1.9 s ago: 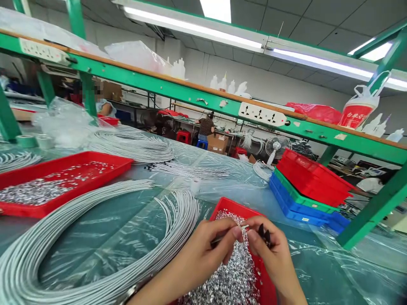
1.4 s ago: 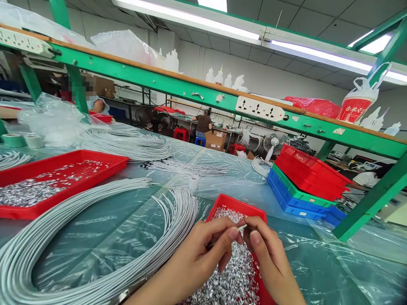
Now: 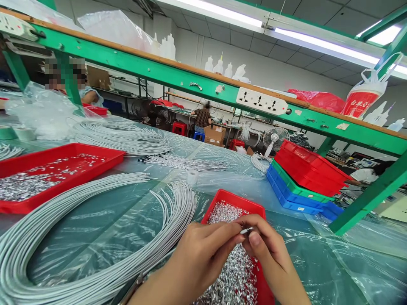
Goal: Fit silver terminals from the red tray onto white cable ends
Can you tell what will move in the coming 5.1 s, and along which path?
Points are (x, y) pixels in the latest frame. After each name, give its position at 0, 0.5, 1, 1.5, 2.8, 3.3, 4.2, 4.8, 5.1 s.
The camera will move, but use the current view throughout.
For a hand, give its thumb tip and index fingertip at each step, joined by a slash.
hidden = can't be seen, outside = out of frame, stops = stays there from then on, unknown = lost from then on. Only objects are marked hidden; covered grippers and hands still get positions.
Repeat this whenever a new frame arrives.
black thread snips: (247, 234) (250, 239) (270, 257) (263, 272) (256, 263) (261, 252) (260, 243) (270, 248) (275, 261)
white cable: (244, 231) (244, 240) (213, 241) (227, 246) (231, 261) (234, 257) (234, 254) (236, 250) (239, 242)
left hand: (240, 237)/(244, 239) (236, 243)/(244, 248) (235, 239)/(228, 266) (231, 243)/(221, 274) (227, 254)/(230, 275) (230, 255)/(231, 267) (232, 251)/(235, 264) (231, 245)/(239, 258) (240, 238)/(234, 262)
right hand: (247, 232)/(233, 223) (250, 238)/(234, 229) (239, 244)/(243, 232) (242, 258)/(232, 250) (252, 276)/(239, 273) (240, 262)/(241, 267) (238, 248)/(242, 262) (237, 245)/(242, 258) (242, 247)/(245, 233)

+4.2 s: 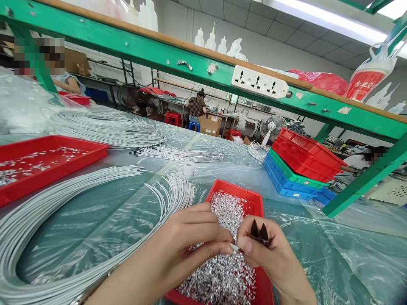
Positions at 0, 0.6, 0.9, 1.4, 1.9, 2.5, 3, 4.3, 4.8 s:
black thread snips: (259, 235) (270, 239) (276, 252) (282, 253) (285, 257) (283, 254) (282, 254) hidden hidden
white cable: (233, 247) (235, 242) (237, 234) (240, 233) (241, 233) (240, 230) (241, 228) hidden hidden
left hand: (230, 244)/(233, 256) (229, 238)/(237, 250) (238, 231)/(232, 254) (244, 230)/(236, 260) (240, 229)/(236, 257) (237, 225)/(238, 249) (235, 228)/(245, 235) unknown
right hand: (236, 241)/(241, 253) (235, 237)/(241, 250) (240, 238)/(244, 226) (246, 233)/(247, 236) (249, 236)/(248, 239) (246, 237)/(245, 240) (245, 239)/(242, 245) unknown

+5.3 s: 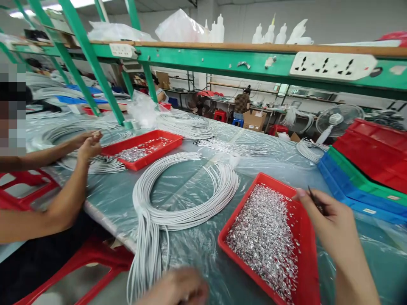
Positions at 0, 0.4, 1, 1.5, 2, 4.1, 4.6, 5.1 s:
black thread snips: (317, 202) (335, 204) (323, 203) (350, 209) (344, 225) (312, 215) (349, 224) (356, 230)
white cable: hidden hidden (231, 202) (307, 193) (306, 207) (308, 213) (309, 216) (309, 220)
left hand: (206, 284)/(209, 273) (220, 215)/(221, 211) (224, 208)/(227, 212) (317, 199)/(301, 220) (321, 205)/(299, 225) unknown
right hand: (296, 192)/(305, 208) (315, 192)/(323, 215) (304, 189)/(311, 209) (328, 190)/(304, 189) (302, 207)/(298, 206) (316, 213)/(291, 204) (317, 215)/(306, 210) (304, 220)/(308, 222)

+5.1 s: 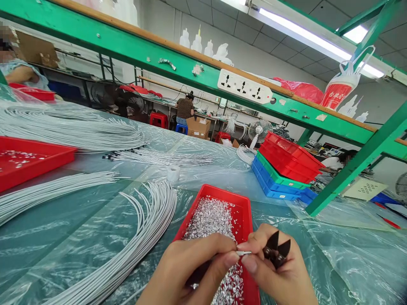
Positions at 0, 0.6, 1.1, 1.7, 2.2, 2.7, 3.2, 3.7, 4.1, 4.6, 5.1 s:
black thread snips: (276, 251) (272, 242) (271, 238) (270, 234) (268, 230) (267, 228) (271, 229) (271, 230) (272, 232) (271, 234) (273, 236)
white cable: (240, 253) (237, 245) (239, 247) (240, 246) (237, 236) (237, 235) (231, 239) (239, 236) stops
left hand: (236, 250)/(242, 270) (237, 242)/(237, 267) (234, 246)/(237, 265) (232, 245)/(236, 263) (230, 236)/(235, 250) (232, 235)/(234, 255) (240, 238)/(234, 252) (239, 234)/(235, 258) (237, 231)/(234, 258) (237, 228)/(231, 260) (237, 230)/(231, 261)
right hand: (235, 257)/(239, 257) (235, 254)/(237, 252) (233, 252)/(239, 253) (234, 253)/(239, 251) (236, 240)/(239, 242) (234, 237)/(239, 241) (237, 239)/(242, 242) (240, 242)/(245, 242) (236, 244)/(246, 242) (238, 244)/(245, 244) (240, 239)/(241, 241)

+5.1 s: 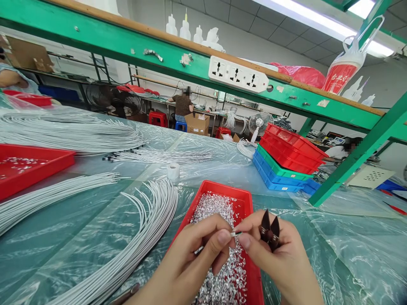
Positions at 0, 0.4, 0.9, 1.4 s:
black thread snips: (270, 231) (270, 232) (270, 234) (264, 217)
white cable: (233, 235) (230, 237) (234, 235) (228, 224)
left hand: (231, 227)/(226, 259) (236, 235)/(228, 254) (234, 228)/(229, 259) (231, 225)/(226, 246)
right hand: (235, 236)/(235, 239) (237, 235)/(236, 240) (237, 236)/(238, 241) (240, 211)/(237, 221)

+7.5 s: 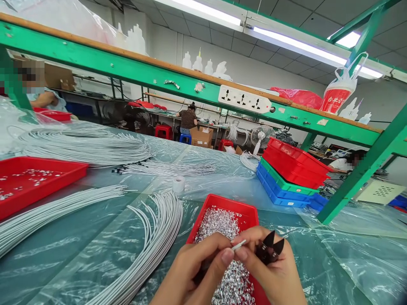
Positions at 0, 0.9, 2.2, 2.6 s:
black thread snips: (270, 249) (245, 253) (252, 233) (279, 280)
white cable: (237, 247) (237, 251) (229, 246) (234, 256)
right hand: (230, 249)/(231, 246) (245, 245)/(225, 243) (247, 236)/(235, 226) (239, 259)/(236, 253)

